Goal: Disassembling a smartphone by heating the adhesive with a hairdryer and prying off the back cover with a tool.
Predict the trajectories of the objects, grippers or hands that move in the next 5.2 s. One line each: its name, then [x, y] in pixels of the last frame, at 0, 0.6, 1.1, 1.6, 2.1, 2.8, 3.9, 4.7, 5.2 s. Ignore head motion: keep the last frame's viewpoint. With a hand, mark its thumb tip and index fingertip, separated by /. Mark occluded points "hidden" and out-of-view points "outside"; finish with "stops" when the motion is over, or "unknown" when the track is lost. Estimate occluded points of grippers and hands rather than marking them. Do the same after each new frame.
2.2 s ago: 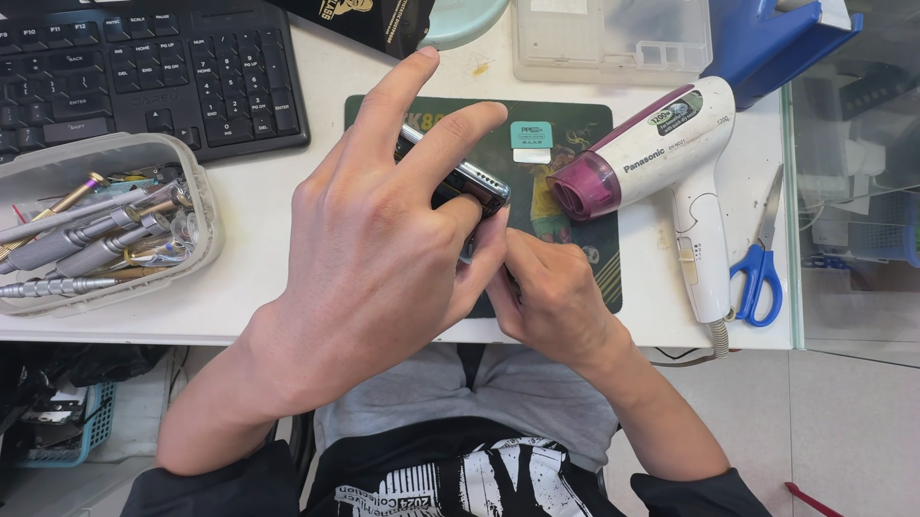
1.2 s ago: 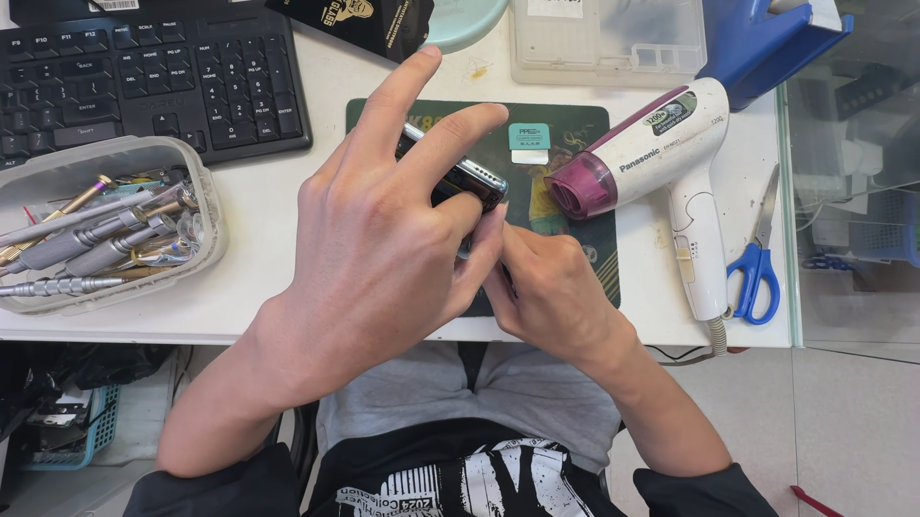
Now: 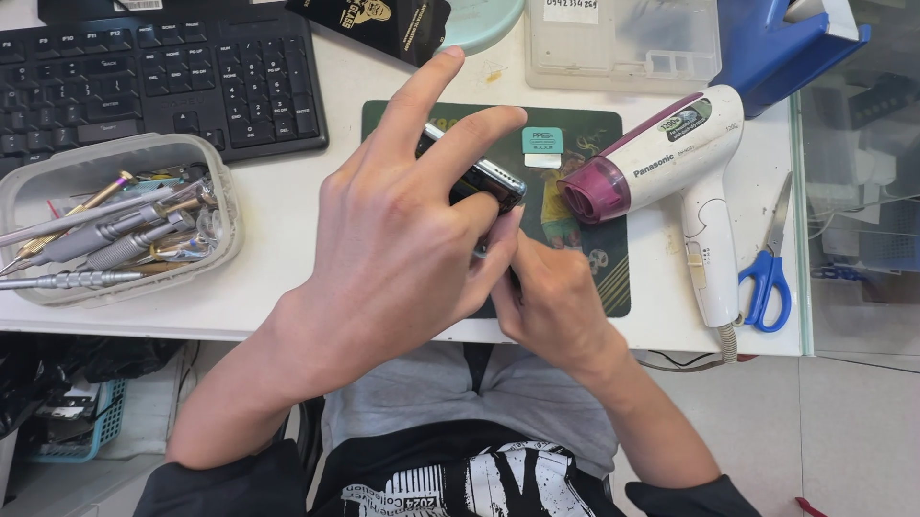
blue Oppo smartphone: [473, 187] [454, 205] [466, 206] [465, 208] [466, 209] [459, 207] [422, 181] [421, 184] [557, 208]
thin black pry tool: hidden [511, 282] hidden hidden hidden hidden [522, 290] [557, 269] [685, 217]
left hand: [516, 193]/[453, 242] [490, 208]/[447, 203] [493, 194]/[437, 239] [488, 194]/[426, 244] [490, 196]/[426, 245] [488, 193]/[421, 239] [440, 152]/[372, 191] [451, 170]/[394, 209] [585, 244]/[524, 146]
right hand: [495, 258]/[501, 253] [487, 254]/[488, 261] [484, 262]/[507, 282] [484, 266]/[486, 267] [484, 267]/[486, 268] [486, 265]/[480, 268] [509, 273]/[503, 261] [555, 259]/[544, 257] [671, 224]/[626, 195]

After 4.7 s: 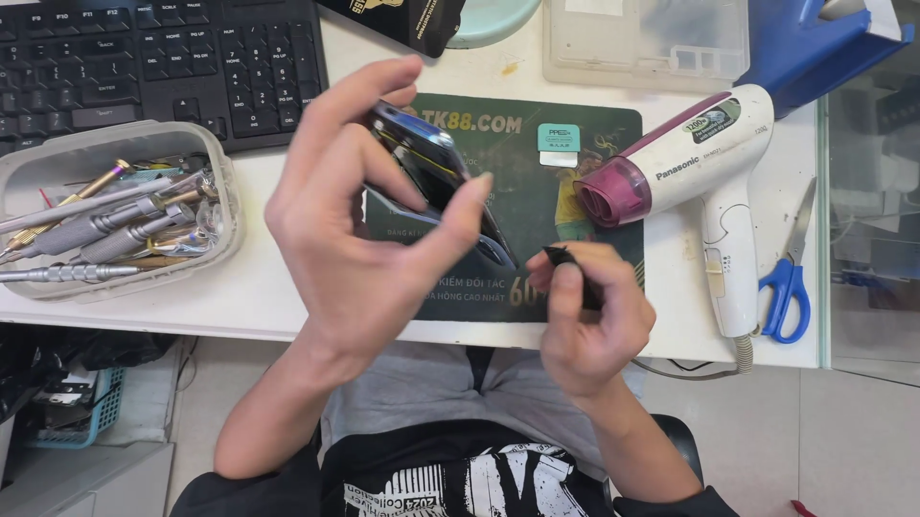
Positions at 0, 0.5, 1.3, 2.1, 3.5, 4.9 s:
blue Oppo smartphone: [440, 187] [583, 214] [538, 266] [553, 270] [587, 248] [554, 219]
thin black pry tool: [575, 276] [715, 226] [656, 274] [660, 298] [701, 310] [696, 160]
left hand: [472, 172]/[410, 213] [609, 252]/[552, 148] [581, 296]/[608, 253] [515, 253]/[498, 248] [488, 269]/[464, 156] [530, 93]/[626, 199]
right hand: [574, 265]/[561, 262] [701, 234]/[650, 199] [635, 273]/[661, 299] [641, 295]/[662, 312] [680, 296]/[706, 341] [667, 163]/[672, 145]

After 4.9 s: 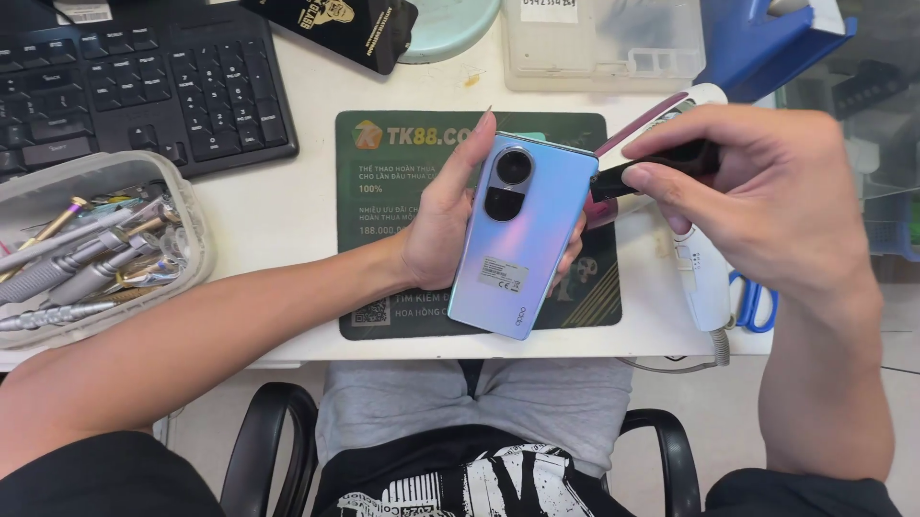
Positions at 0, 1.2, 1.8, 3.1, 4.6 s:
blue Oppo smartphone: [520, 234] [515, 246] [515, 249] [515, 259] [491, 233]
thin black pry tool: [655, 168] [645, 142] [616, 133] [575, 136] [545, 94]
white and pink Panasonic hairdryer: [687, 155] [687, 155] [687, 155] [687, 155] [705, 144]
left hand: [487, 113]/[589, 211] [481, 127]/[594, 216] [486, 134]/[578, 230] [495, 140]/[594, 216] [447, 108]/[544, 219]
right hand: [628, 172]/[632, 154] [631, 146]/[640, 131] [583, 168]/[597, 134] [545, 156]/[565, 175] [720, 254]/[762, 186]

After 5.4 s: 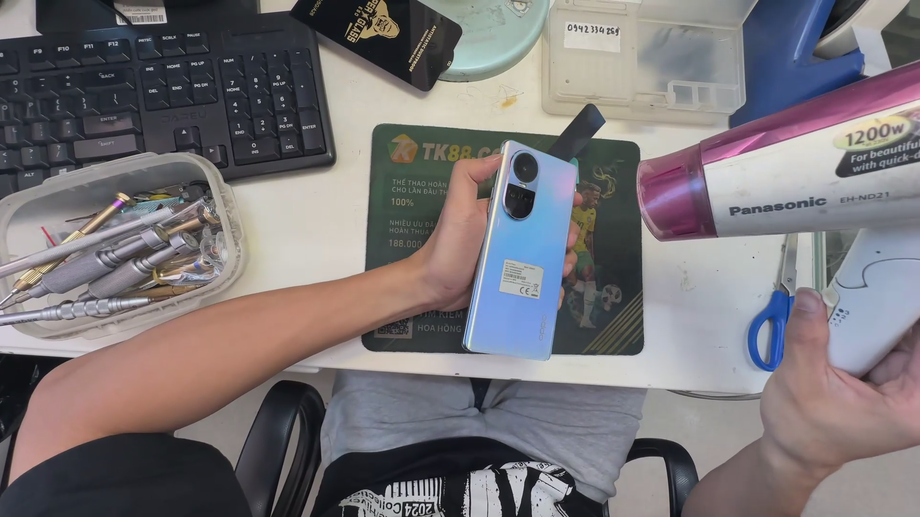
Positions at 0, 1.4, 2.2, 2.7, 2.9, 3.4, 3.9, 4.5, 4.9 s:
blue Oppo smartphone: [523, 251] [520, 248] [527, 266] [530, 266] [521, 248] [512, 243] [509, 233] [514, 230] [532, 281]
thin black pry tool: [576, 134] [592, 127] [617, 161] [623, 159] [587, 128] [562, 109] [513, 117] [557, 90] [634, 197]
white and pink Panasonic hairdryer: [848, 198] [820, 203] [860, 209] [882, 216] [879, 212] [835, 223] [830, 242] [872, 228] [867, 249]
left hand: [499, 153]/[580, 209] [504, 129]/[580, 215] [535, 150]/[606, 222] [537, 154]/[605, 240] [529, 148]/[592, 220] [499, 132]/[563, 195] [457, 120]/[544, 189] [474, 113]/[574, 194] [552, 183]/[584, 274]
right hand: [815, 286]/[888, 284] [780, 287]/[898, 261] [827, 288]/[890, 317] [846, 295]/[894, 325] [850, 296]/[915, 324] [812, 296]/[890, 311] [806, 314]/[888, 333] [855, 309]/outside [849, 315]/[918, 345]

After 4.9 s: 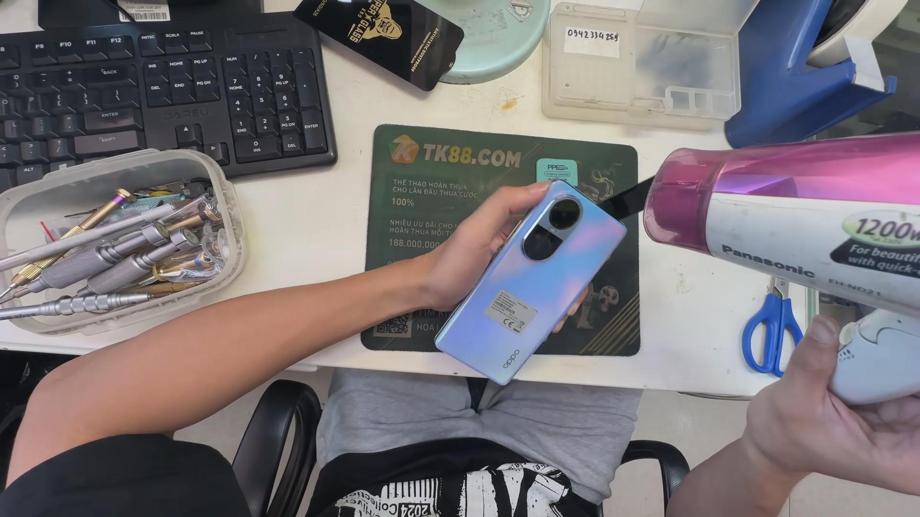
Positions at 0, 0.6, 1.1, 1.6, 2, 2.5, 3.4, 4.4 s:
blue Oppo smartphone: [530, 281] [526, 258] [544, 250] [551, 265] [559, 261] [553, 273] [548, 268] [545, 270]
thin black pry tool: [631, 200] [614, 153] [560, 129] [562, 140] [578, 136] [631, 167] [602, 169] [603, 183]
white and pink Panasonic hairdryer: [857, 254] [855, 260] [836, 254] [843, 250] [838, 256] [840, 263] [838, 262] [855, 259]
left hand: [552, 185]/[582, 275] [515, 141]/[597, 239] [517, 256]/[544, 248] [519, 281]/[540, 241] [536, 271]/[582, 197] [541, 268]/[607, 171] [547, 259]/[583, 176] [544, 247]/[589, 181]
right hand: [839, 318]/[906, 348] [839, 324]/[916, 358] [824, 315]/[882, 348] [828, 315]/[884, 346] [823, 319]/[885, 353] [827, 325]/[881, 361] [821, 325]/[880, 358] [844, 320]/[898, 353]

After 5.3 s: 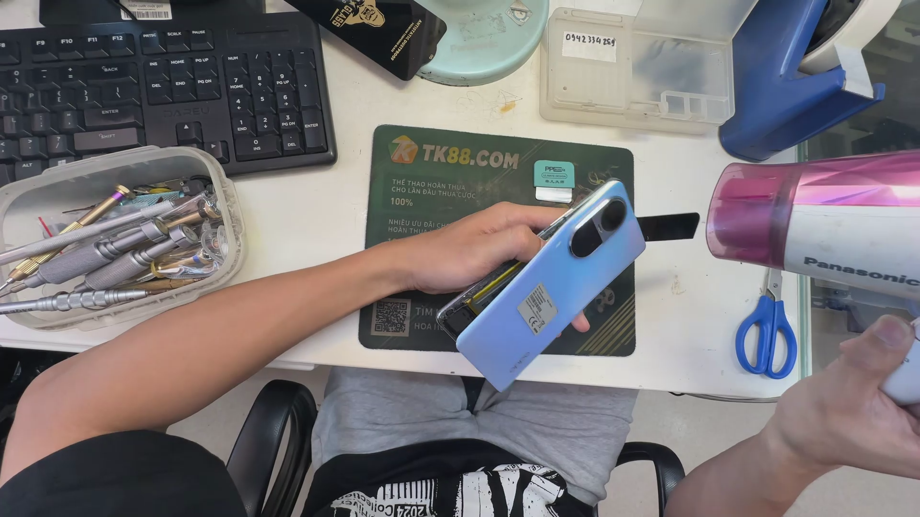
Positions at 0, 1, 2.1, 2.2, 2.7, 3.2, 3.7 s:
blue Oppo smartphone: [546, 283] [519, 289] [539, 272] [539, 267] [535, 229] [538, 287] [523, 305]
thin black pry tool: [666, 227] [608, 217] [604, 186] [599, 182] [573, 150] [637, 226] [636, 224]
white and pink Panasonic hairdryer: [877, 241] [838, 236] [869, 235] [864, 230] [853, 201] [868, 215] [788, 165]
left hand: [548, 251]/[615, 252] [506, 265]/[589, 236] [536, 265]/[595, 208] [537, 259]/[587, 211] [523, 208]/[562, 179] [538, 273]/[602, 261] [486, 297]/[583, 294]
right hand: [907, 316]/[859, 360] [829, 297]/[876, 305] [869, 302]/[896, 316] [864, 299]/[897, 305] [841, 281]/[864, 300] [859, 296]/[884, 302] [763, 258]/[799, 232]

